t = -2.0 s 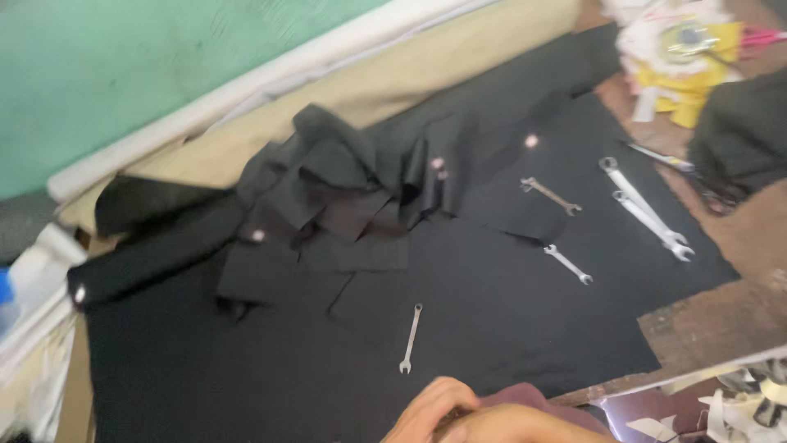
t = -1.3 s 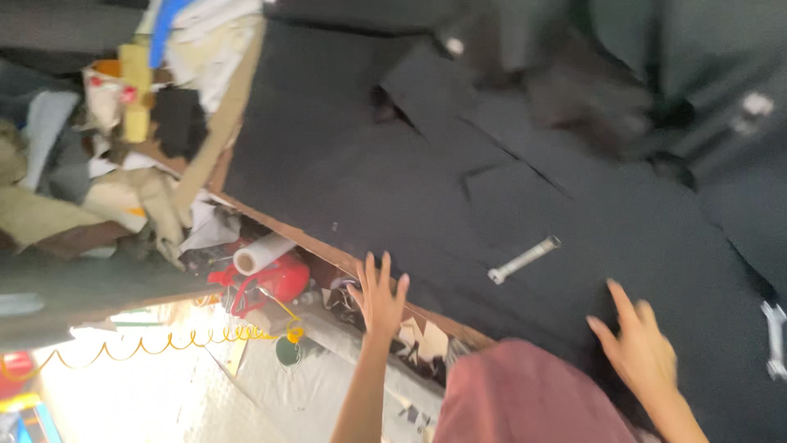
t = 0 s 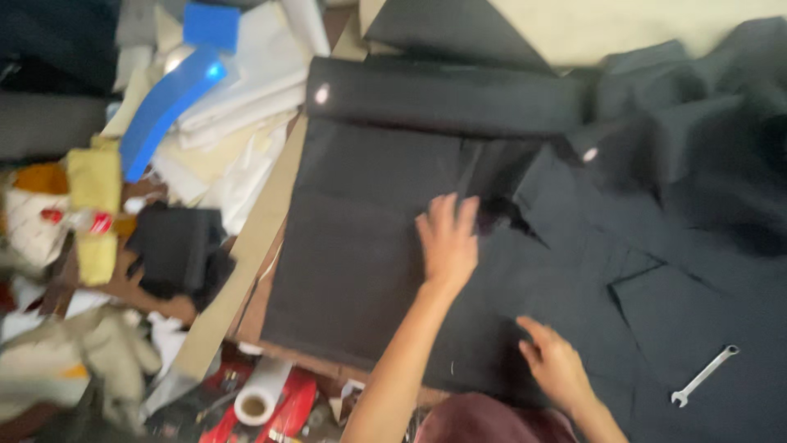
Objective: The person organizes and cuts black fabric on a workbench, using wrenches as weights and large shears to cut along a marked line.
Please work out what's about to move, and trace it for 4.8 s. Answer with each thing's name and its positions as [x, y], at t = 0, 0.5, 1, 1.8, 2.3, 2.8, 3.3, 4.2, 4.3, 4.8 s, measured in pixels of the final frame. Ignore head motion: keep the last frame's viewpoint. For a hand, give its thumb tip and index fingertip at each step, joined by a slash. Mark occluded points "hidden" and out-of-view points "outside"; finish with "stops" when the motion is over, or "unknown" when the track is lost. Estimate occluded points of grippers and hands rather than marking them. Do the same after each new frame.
black fabric panel: [559, 215] [531, 201] [459, 266] [440, 255] [465, 265] [521, 287] [496, 275] [419, 249] [415, 250] [408, 260]
left hand: [467, 238]/[472, 203] [486, 137]/[496, 118] [404, 237]/[398, 223] [337, 227]/[334, 231] [499, 247]/[510, 236] [389, 292]/[377, 276] [389, 284]/[378, 274] [284, 261]/[272, 244] [284, 265]/[265, 236] [286, 279]/[284, 251]
right hand: [525, 344]/[523, 318] [537, 348]/[541, 324] [532, 288]/[574, 259] [531, 300]/[549, 276] [527, 273]/[523, 253] [564, 307]/[575, 307] [547, 294]/[566, 296] [429, 275]/[449, 263] [426, 275]/[448, 259] [430, 292]/[449, 267]

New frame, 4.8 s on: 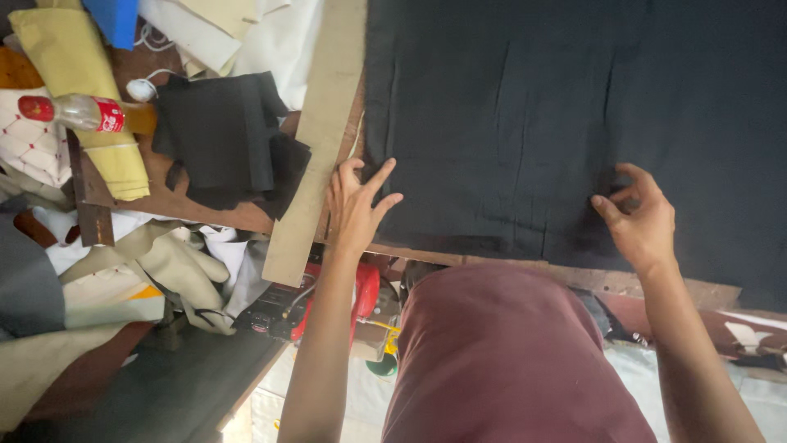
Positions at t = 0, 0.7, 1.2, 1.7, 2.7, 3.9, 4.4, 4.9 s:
black fabric panel: [498, 148] [490, 146] [490, 153] [486, 150] [485, 152] [482, 153] [488, 147] [482, 150]
left hand: [399, 197]/[391, 161] [468, 201]/[457, 160] [468, 207]/[452, 165] [397, 166]/[384, 126] [391, 207]/[383, 152] [401, 186]/[393, 140] [479, 200]/[470, 155] [495, 206]/[485, 159]
right hand: [594, 200]/[621, 165] [565, 192]/[589, 143] [566, 180]/[592, 135] [553, 168]/[576, 121] [572, 235]/[585, 181] [564, 256]/[582, 202] [571, 245]/[589, 199] [552, 184]/[566, 143]

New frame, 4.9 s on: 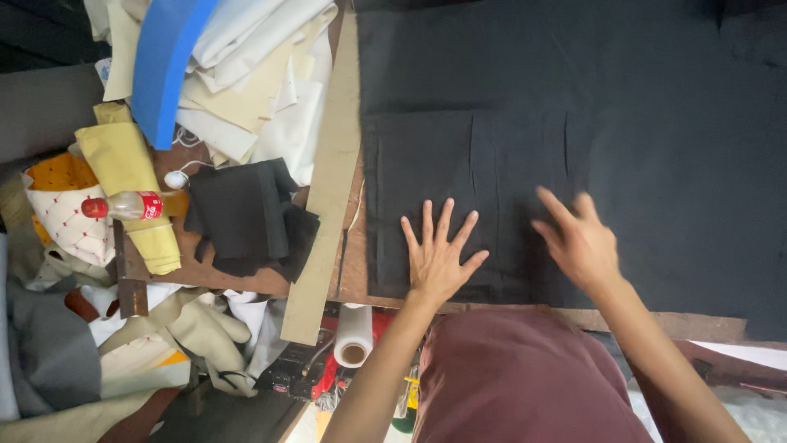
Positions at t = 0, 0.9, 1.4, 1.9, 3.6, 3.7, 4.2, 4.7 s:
black fabric panel: [471, 203] [485, 210] [477, 206] [477, 208] [468, 226] stops
slim combination wrench: hidden hidden hidden hidden outside [646, 211] [558, 178] [561, 202]
left hand: [488, 254]/[475, 211] [405, 267]/[389, 233] [394, 282]/[382, 239] [393, 282]/[382, 238] [542, 237]/[537, 197] [541, 235]/[533, 193] [529, 236]/[516, 191] [434, 235]/[430, 215]
right hand: [539, 232]/[548, 194] [563, 224]/[587, 170] [562, 246]/[578, 192] [566, 304]/[580, 250] [768, 245]/[768, 240] [658, 231]/[656, 225] [560, 191]/[566, 189] [580, 240]/[594, 225]

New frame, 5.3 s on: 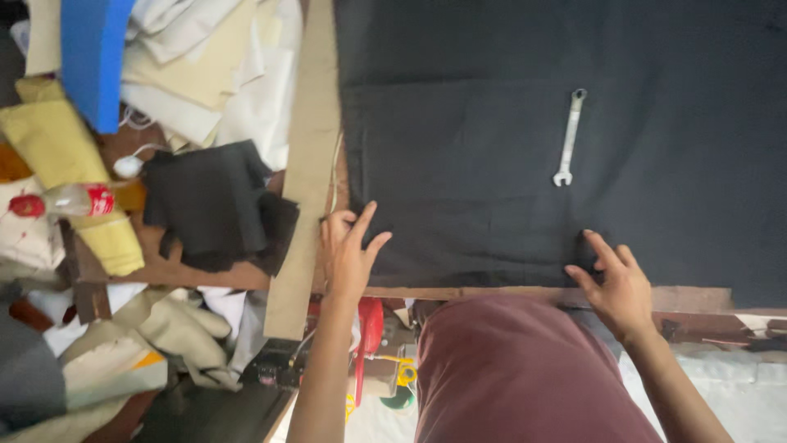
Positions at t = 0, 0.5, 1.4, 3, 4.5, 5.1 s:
black fabric panel: [465, 182] [465, 190] [493, 117] [493, 117] [493, 117] [482, 121]
small open-ended wrench: hidden hidden hidden [735, 76] [456, 45] [456, 45]
left hand: [389, 239]/[373, 205] [403, 236]/[389, 207] [759, 313]/[762, 290] [457, 185]/[420, 157] [399, 222]/[383, 208] [395, 226]/[379, 210]
right hand: [569, 270]/[588, 231] [646, 310]/[656, 294] outside/[786, 306] [748, 82]/[729, 74] [483, 179]/[473, 155] [610, 233]/[602, 209]

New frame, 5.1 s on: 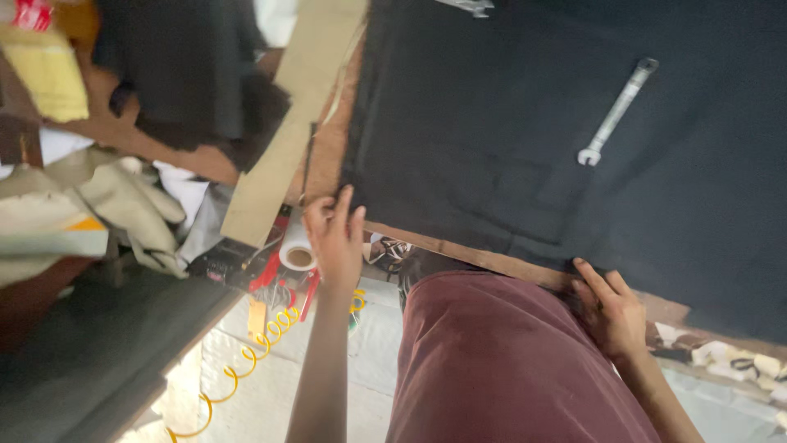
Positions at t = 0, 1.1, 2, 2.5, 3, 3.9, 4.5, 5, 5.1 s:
black fabric panel: [492, 123] hidden hidden [572, 178] stops
large combination wrench: hidden outside outside [633, 258] [447, 237] [463, 239] stops
left hand: [362, 213]/[349, 191] outside unknown
right hand: [576, 286]/[578, 260] outside outside [631, 257]/[619, 245] [477, 230]/[468, 224] [686, 335]/[696, 314] [746, 398]/[745, 381] outside outside

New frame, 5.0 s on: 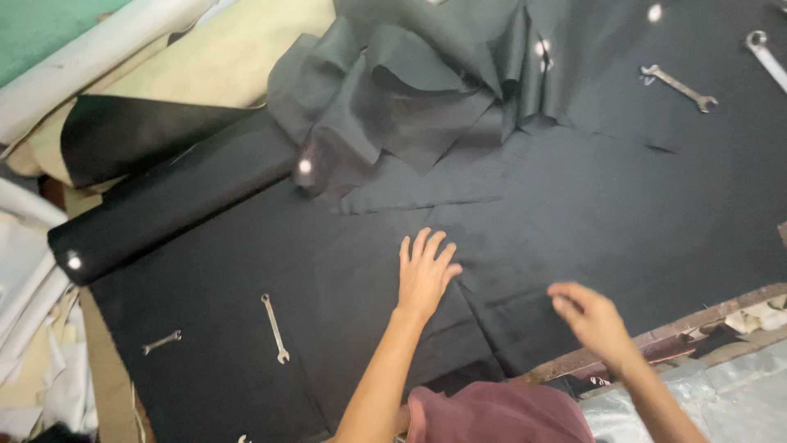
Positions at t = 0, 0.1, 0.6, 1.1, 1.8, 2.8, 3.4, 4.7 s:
black fabric panel: [529, 271] [523, 284] [439, 294] [388, 307] [378, 305] [356, 315] [384, 318] [384, 308]
left hand: [458, 268]/[451, 247] [454, 269]/[449, 258] [357, 329]/[363, 328] [310, 335]/[312, 323] [308, 317]/[285, 295] [259, 414]/[260, 405] [322, 358]/[304, 319] [319, 371]/[293, 334]
right hand: [554, 302]/[551, 289] [553, 281]/[549, 269] [500, 274]/[504, 262] [454, 302]/[457, 292] [436, 276]/[446, 272] [443, 295]/[448, 290] [444, 291]/[443, 283] [446, 285]/[446, 262]

